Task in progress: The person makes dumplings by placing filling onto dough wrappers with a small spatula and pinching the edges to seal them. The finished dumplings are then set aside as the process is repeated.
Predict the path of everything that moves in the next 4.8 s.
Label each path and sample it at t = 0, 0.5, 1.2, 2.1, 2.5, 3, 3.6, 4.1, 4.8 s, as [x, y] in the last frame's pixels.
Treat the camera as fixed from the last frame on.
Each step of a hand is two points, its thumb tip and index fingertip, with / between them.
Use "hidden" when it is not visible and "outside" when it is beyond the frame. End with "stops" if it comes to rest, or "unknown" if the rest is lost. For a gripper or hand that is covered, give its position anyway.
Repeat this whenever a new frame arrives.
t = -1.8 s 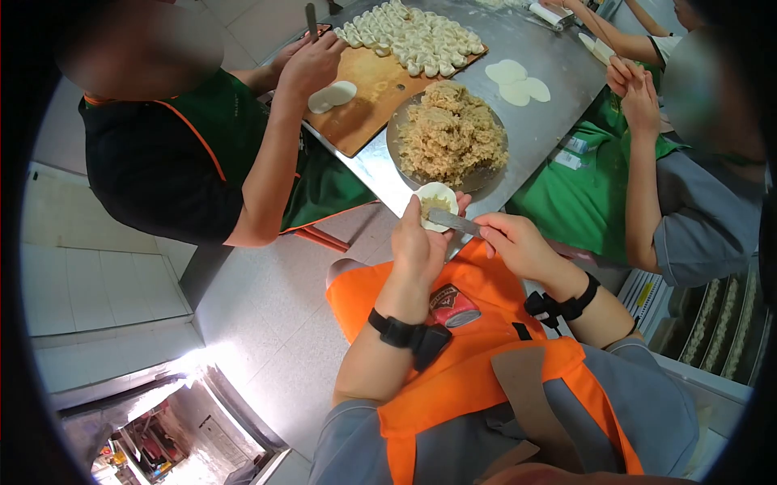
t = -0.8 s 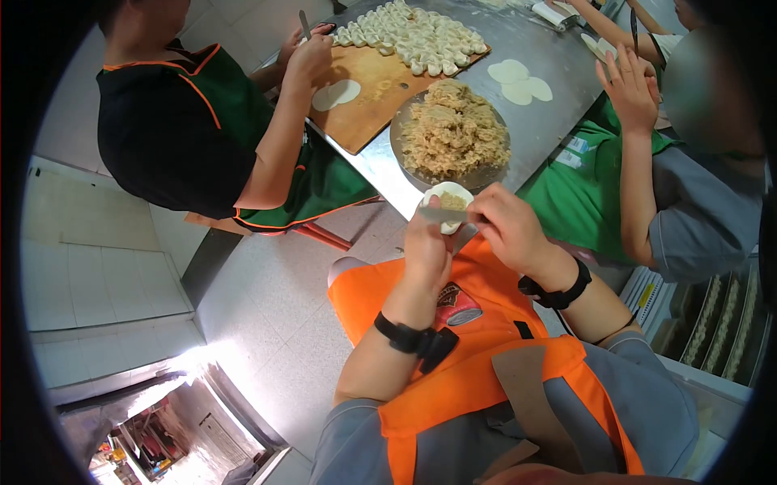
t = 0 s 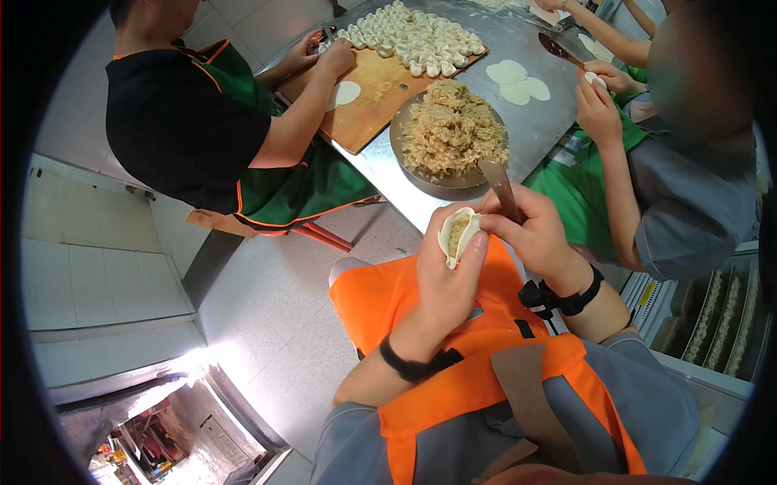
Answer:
small metal spatula: [500, 190] [514, 197] [476, 220] [495, 186] [446, 38] [373, 52] [406, 13] [506, 206] [526, 197]
dumpling wrapper with filling: [458, 235] [478, 259] [471, 276] [472, 231] [455, 74] [390, 52] hidden hidden hidden
left hand: [477, 234]/[472, 214] [468, 241]/[502, 248] [452, 243]/[482, 223] [455, 234]/[448, 222] [425, 206]/[423, 186] [399, 197]/[403, 190] [409, 215]/[416, 210] [453, 242]/[462, 239] [476, 240]/[482, 239]
right hand: [482, 221]/[485, 215] [479, 237]/[489, 223] [484, 248]/[480, 250] [480, 222]/[468, 212] [458, 63]/[461, 66] [390, 56]/[393, 52] [429, 36]/[442, 37] [512, 229]/[517, 235] [531, 210]/[534, 216]

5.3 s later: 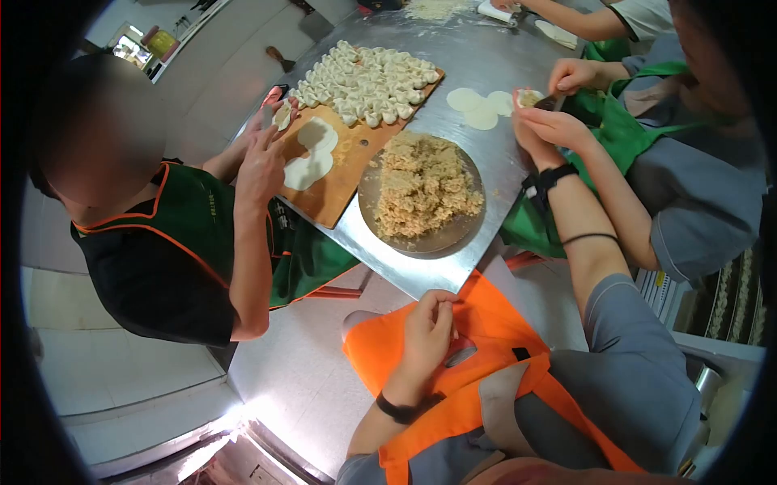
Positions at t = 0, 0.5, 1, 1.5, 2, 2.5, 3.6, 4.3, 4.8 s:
small metal spatula: [488, 152] [463, 89] [448, 225] [460, 264] [440, 260] [427, 237] [443, 255] stops
dumpling wrapper with filling: hidden hidden hidden hidden [436, 282] [415, 276] [423, 267] [422, 262] [424, 271]
small stack of round dough wrappers: [480, 107] [461, 115] [455, 278] [424, 313] stops
left hand: [449, 302]/[456, 300] [430, 293]/[438, 291] [417, 289]/[444, 292] [414, 272]/[405, 274] [424, 281]/[434, 277] [408, 266]/[421, 259] [392, 246]/[425, 249] [394, 245]/[424, 240] [399, 254]/[426, 250]
right hand: [513, 111]/[517, 96] [464, 107]/[477, 106] [464, 262]/[464, 247] [471, 267]/[475, 263] [455, 287]/[454, 281] [459, 243]/[445, 233] [476, 259]/[457, 246] [477, 275]/[461, 263] [476, 264]/[463, 257]

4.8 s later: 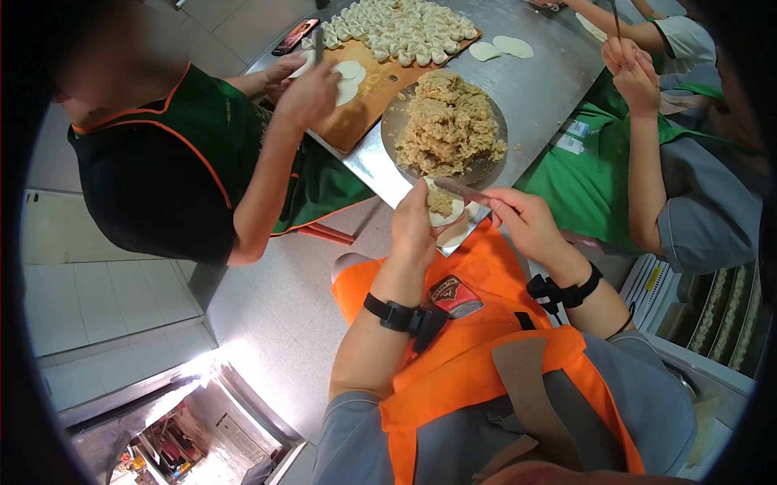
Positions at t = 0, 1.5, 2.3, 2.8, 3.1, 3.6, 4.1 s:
small metal spatula: [463, 190] [460, 213] [496, 184] [501, 201] [504, 215] [466, 270] [529, 242]
dumpling wrapper with filling: [443, 202] [423, 207] [451, 249] [467, 263] [483, 292] [486, 318] [478, 261]
left hand: [420, 180]/[448, 182] [400, 197]/[430, 185] [475, 256]/[466, 230] [466, 261]/[477, 239] [469, 275]/[506, 280] [471, 302]/[497, 282] [486, 277]/[468, 244]
right hand: [498, 202]/[486, 193] [483, 229]/[480, 223] [478, 234]/[471, 218] [480, 251]/[487, 247] [483, 272]/[490, 260] [488, 289]/[484, 282] [498, 255]/[491, 252]

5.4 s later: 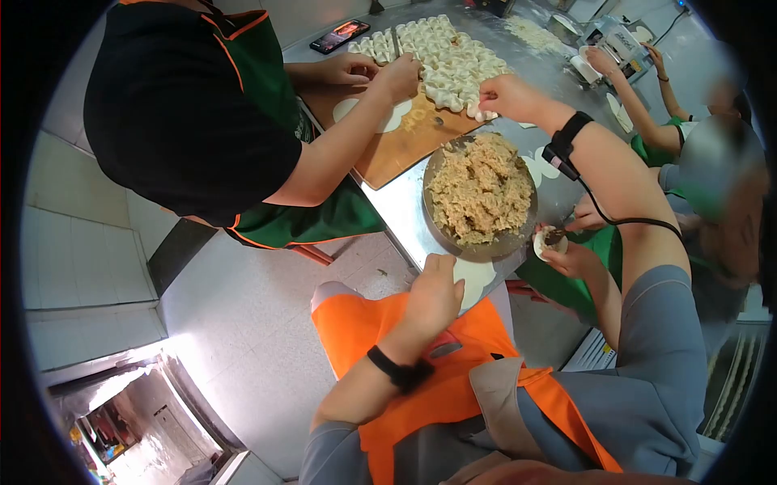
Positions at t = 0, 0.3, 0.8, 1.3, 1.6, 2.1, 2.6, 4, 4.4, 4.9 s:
small metal spatula: hidden [453, 116] [470, 168] [488, 235] [497, 279] [502, 275] [487, 281] [510, 263] [489, 239] [480, 255]
dumpling wrapper with filling: hidden hidden hidden [463, 283] [473, 291] [474, 289] [471, 294] [486, 308] [453, 276] [461, 257]
left hand: [459, 281]/[451, 264] [460, 282]/[454, 270] [456, 280]/[455, 267] [456, 277]/[449, 268] [469, 286]/[468, 264] [457, 266]/[454, 268] [473, 280]/[468, 278] [481, 299]/[490, 300] [452, 269]/[464, 260] [450, 230]/[463, 233]
right hand: [485, 107]/[487, 103] [478, 110]/[480, 106] [484, 100]/[489, 99] [529, 269]/[525, 263] [492, 288]/[495, 273] [496, 285]/[500, 280] [480, 291]/[484, 286] [497, 292]/[491, 280] [511, 260]/[505, 247] [497, 277]/[490, 261]

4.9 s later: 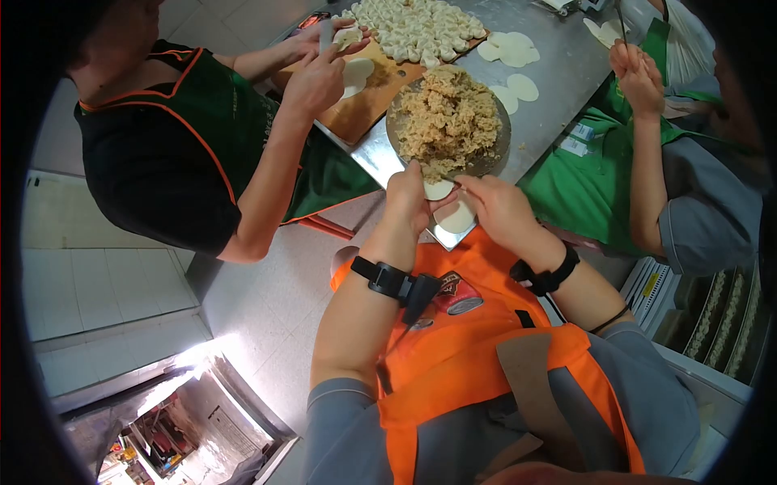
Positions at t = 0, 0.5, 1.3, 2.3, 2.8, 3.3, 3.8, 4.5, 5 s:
small metal spatula: [447, 176] [445, 176] [465, 194] [435, 206] [474, 172] [512, 186] hidden hidden [502, 194]
dumpling wrapper with filling: [436, 186] [434, 190] [411, 188] [429, 194] [455, 219] [455, 249] [487, 293] [475, 288] [476, 248]
left hand: [415, 160]/[434, 164] [413, 166]/[433, 171] [393, 177]/[418, 169] [404, 182]/[430, 174] [459, 222]/[467, 210] [471, 245]/[475, 219] [475, 268]/[511, 286] [462, 256]/[486, 220] [459, 249]/[456, 245]
right hand: [471, 196]/[459, 181] [472, 195]/[463, 182] [486, 209]/[475, 203] [467, 211]/[458, 199] [474, 205]/[471, 199] [478, 229]/[480, 220] [482, 271]/[487, 252] [489, 265]/[485, 261] [488, 237]/[487, 239]

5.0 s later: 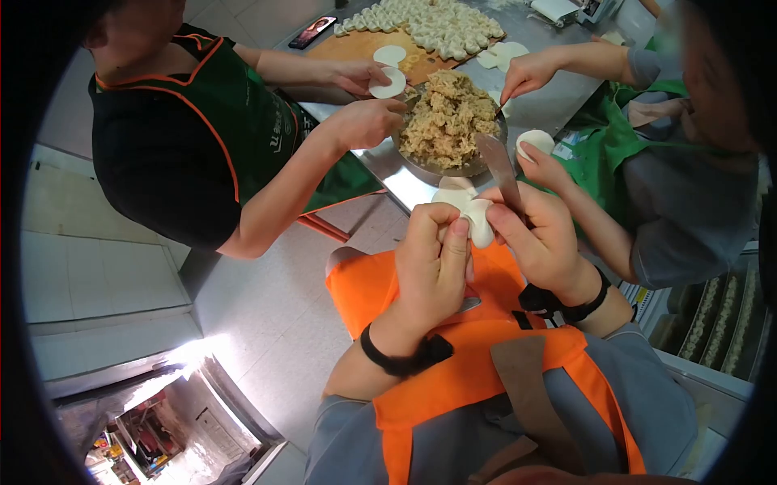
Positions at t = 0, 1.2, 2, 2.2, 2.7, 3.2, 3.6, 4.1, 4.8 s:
small metal spatula: [500, 172] [414, 55] [470, 155] [457, 155] [443, 183] [441, 186] [444, 203] [467, 171] hidden
dumpling wrapper with filling: [477, 222] [429, 48] hidden hidden hidden hidden hidden hidden hidden
dumpling wrapper with filling: hidden [446, 187] [430, 210] [434, 200] [438, 189] [433, 193] [434, 189] [462, 205] [471, 229]
left hand: [461, 224]/[458, 221] [438, 208]/[435, 196] [427, 202]/[440, 196] [433, 194]/[446, 191] [420, 161]/[441, 167] [417, 172]/[436, 174] [411, 174]/[438, 171] [457, 196]/[474, 197] [469, 218]/[481, 197]
right hand: [488, 211]/[487, 214] [426, 46]/[433, 43] [497, 166]/[483, 156] [488, 168]/[476, 159] [475, 203]/[460, 186] [474, 212]/[459, 193] [475, 201]/[469, 190] [479, 194]/[476, 184] [484, 217]/[490, 211]

